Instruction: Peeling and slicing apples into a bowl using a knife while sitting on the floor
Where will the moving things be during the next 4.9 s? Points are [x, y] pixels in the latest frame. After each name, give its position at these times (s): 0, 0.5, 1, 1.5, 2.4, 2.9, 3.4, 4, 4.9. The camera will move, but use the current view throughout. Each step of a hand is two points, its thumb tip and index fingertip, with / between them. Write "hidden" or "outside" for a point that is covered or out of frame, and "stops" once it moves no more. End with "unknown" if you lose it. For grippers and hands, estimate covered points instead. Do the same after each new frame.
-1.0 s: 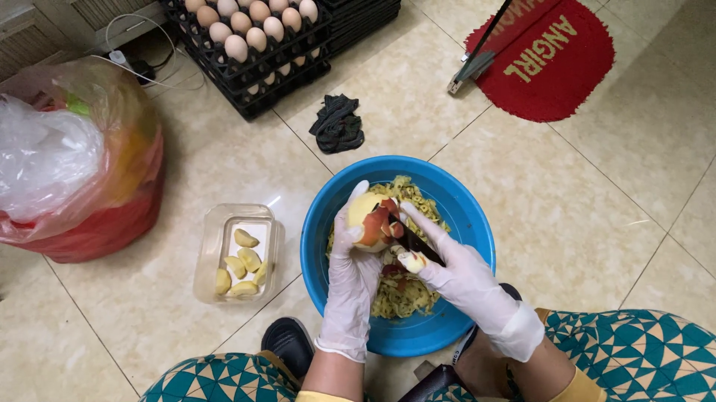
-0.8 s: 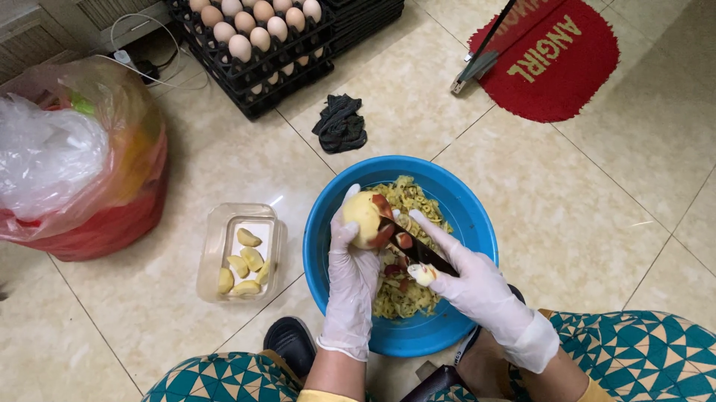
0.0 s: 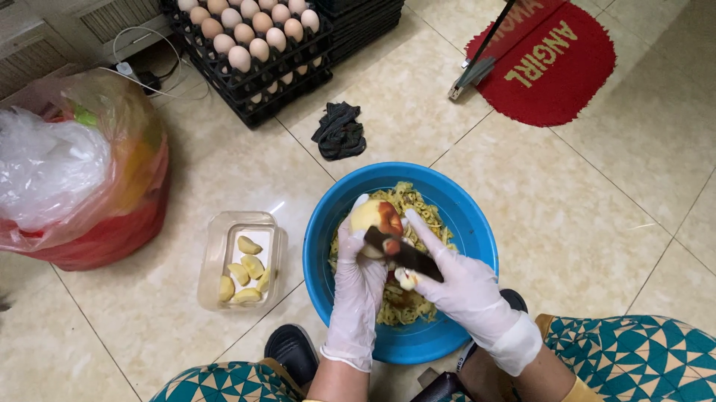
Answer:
partly peeled apple: [376, 226] [380, 232] [378, 233] [376, 229] [381, 231] [379, 238] [376, 237] [375, 226] [364, 268]
dark-bladed knife: [416, 261] [420, 253] [418, 251] [424, 244] [415, 254] [415, 248] [412, 244] [422, 272] [411, 281]
left hand: [366, 233]/[363, 200] [374, 240]/[363, 205] [371, 252]/[363, 204] [366, 240]/[359, 198] [371, 240]/[366, 212] [377, 238]/[363, 216] [367, 238]/[370, 208] [356, 225]/[378, 211] [370, 259]/[353, 256]
right hand: [400, 273]/[412, 211] [406, 268]/[409, 206] [400, 261]/[403, 214] [420, 264]/[422, 217] [399, 264]/[409, 209] [396, 262]/[401, 207] [395, 260]/[399, 209] [407, 285]/[415, 222] [402, 288]/[418, 250]

